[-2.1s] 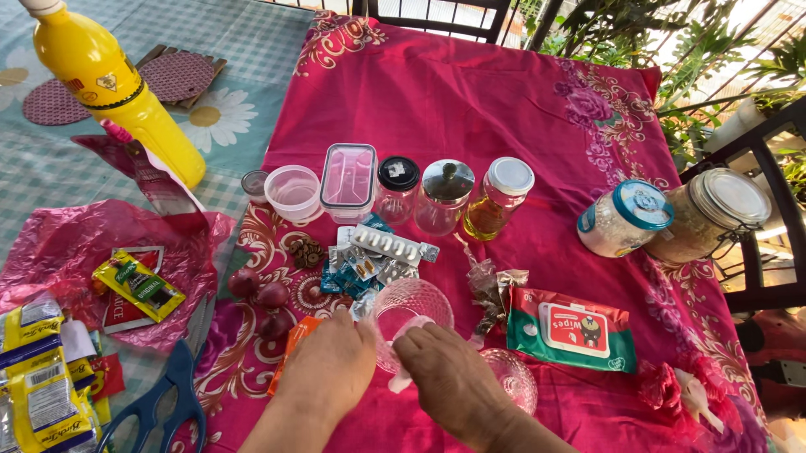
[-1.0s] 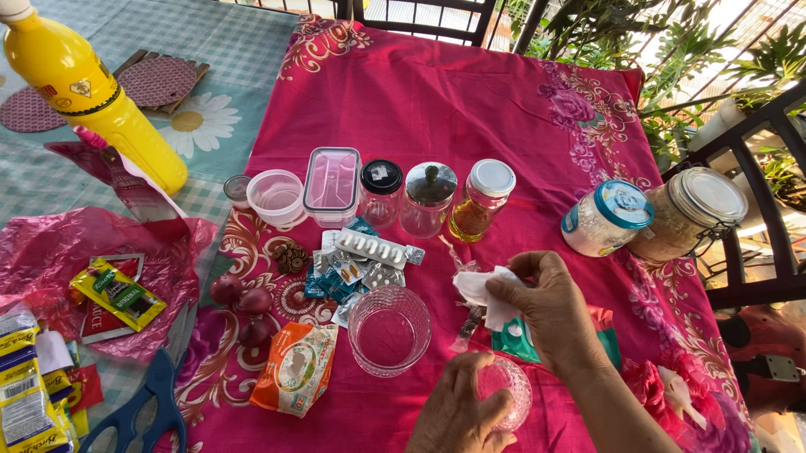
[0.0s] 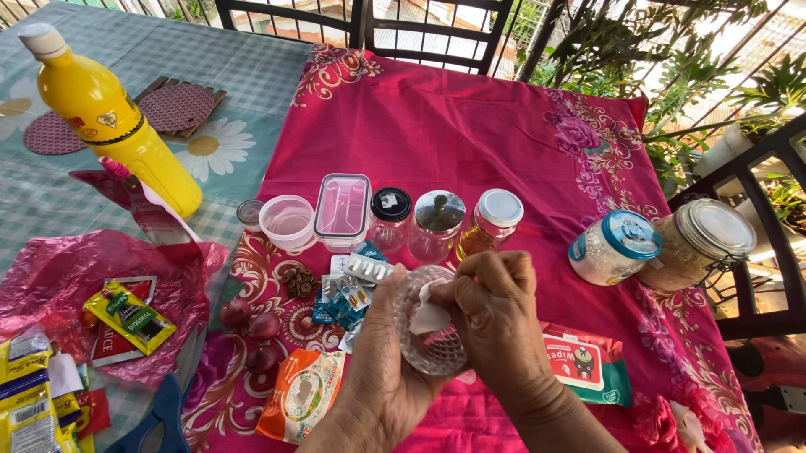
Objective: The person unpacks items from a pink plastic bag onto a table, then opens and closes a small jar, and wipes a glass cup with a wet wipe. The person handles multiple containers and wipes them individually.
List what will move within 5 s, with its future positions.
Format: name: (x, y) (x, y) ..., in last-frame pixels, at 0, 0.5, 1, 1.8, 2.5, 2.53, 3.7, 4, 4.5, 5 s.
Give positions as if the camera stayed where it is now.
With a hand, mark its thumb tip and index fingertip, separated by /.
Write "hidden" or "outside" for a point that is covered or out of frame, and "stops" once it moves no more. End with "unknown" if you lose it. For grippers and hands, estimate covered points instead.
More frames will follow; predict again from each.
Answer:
cut-glass lid: (431, 322) (403, 294) (386, 295) (388, 290) (353, 271) (357, 269) (402, 334) (406, 324) (410, 308) (414, 325)
white wet wipe: (429, 313) (401, 286) (391, 289) (418, 251) (394, 276) (381, 284) (382, 310) (426, 279) (461, 372) (694, 420)
left hand: (387, 269)/(439, 283) (367, 250)/(410, 257) (345, 259)/(346, 246) (385, 301)/(383, 282) (352, 277)/(351, 273) (351, 276)/(351, 272) (396, 328)/(404, 305) (388, 325)/(395, 294) (386, 317)/(394, 298) (384, 319)/(383, 297)
right hand: (441, 307)/(437, 288) (411, 276)/(411, 270) (386, 296)/(383, 273) (435, 272)/(430, 255) (401, 290)/(400, 284) (395, 297)/(398, 292) (385, 299)/(389, 284) (441, 264)/(431, 250) (470, 356)/(462, 347) (717, 416)/(708, 389)

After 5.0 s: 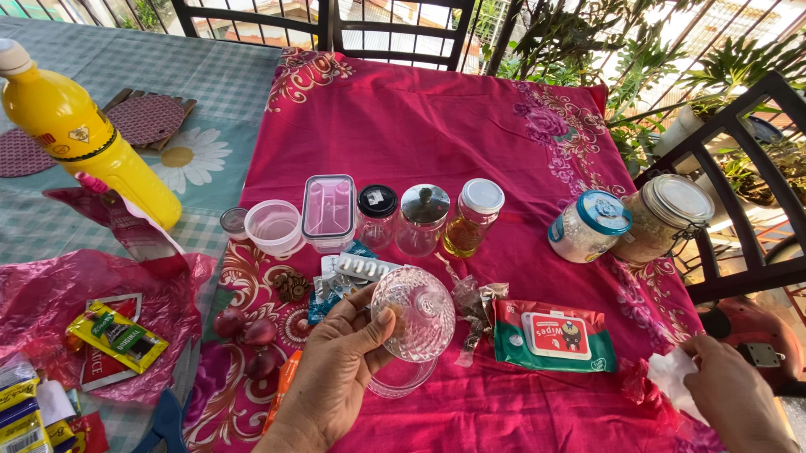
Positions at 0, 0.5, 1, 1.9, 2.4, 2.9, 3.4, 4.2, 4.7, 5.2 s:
cut-glass lid: (413, 313) (428, 323) (476, 348) (467, 395) (467, 384) stops
white wet wipe: (675, 380) (672, 389) (669, 397) (669, 397) (669, 397) (669, 397) hidden hidden hidden hidden
small clear sachet of brown spice: (494, 294) (494, 294) (494, 294) (494, 294) (494, 294) (494, 294) (503, 286) (508, 241) (455, 247) (451, 251)
red and green wipes pack: (553, 336) (553, 336) (553, 336) (553, 336) (547, 318) (574, 319) (561, 315) stops
left hand: (385, 309)/(381, 289) (397, 314)/(398, 291) (455, 347)/(459, 317) (424, 414)/(411, 354) (476, 385)/(473, 339) (508, 324)/(511, 297) (489, 293)/(476, 263) (497, 250)/(491, 243) (444, 257)/(439, 250) (454, 261)/(432, 254)
right hand: (695, 375)/(685, 351) (591, 388)/(592, 285) (465, 398)/(478, 309) (459, 411)/(466, 368) (477, 332)/(505, 271) (502, 344)/(518, 273) (514, 270)/(512, 273) (531, 233)/(523, 227) (491, 227)/(486, 220) (475, 237)/(480, 219)

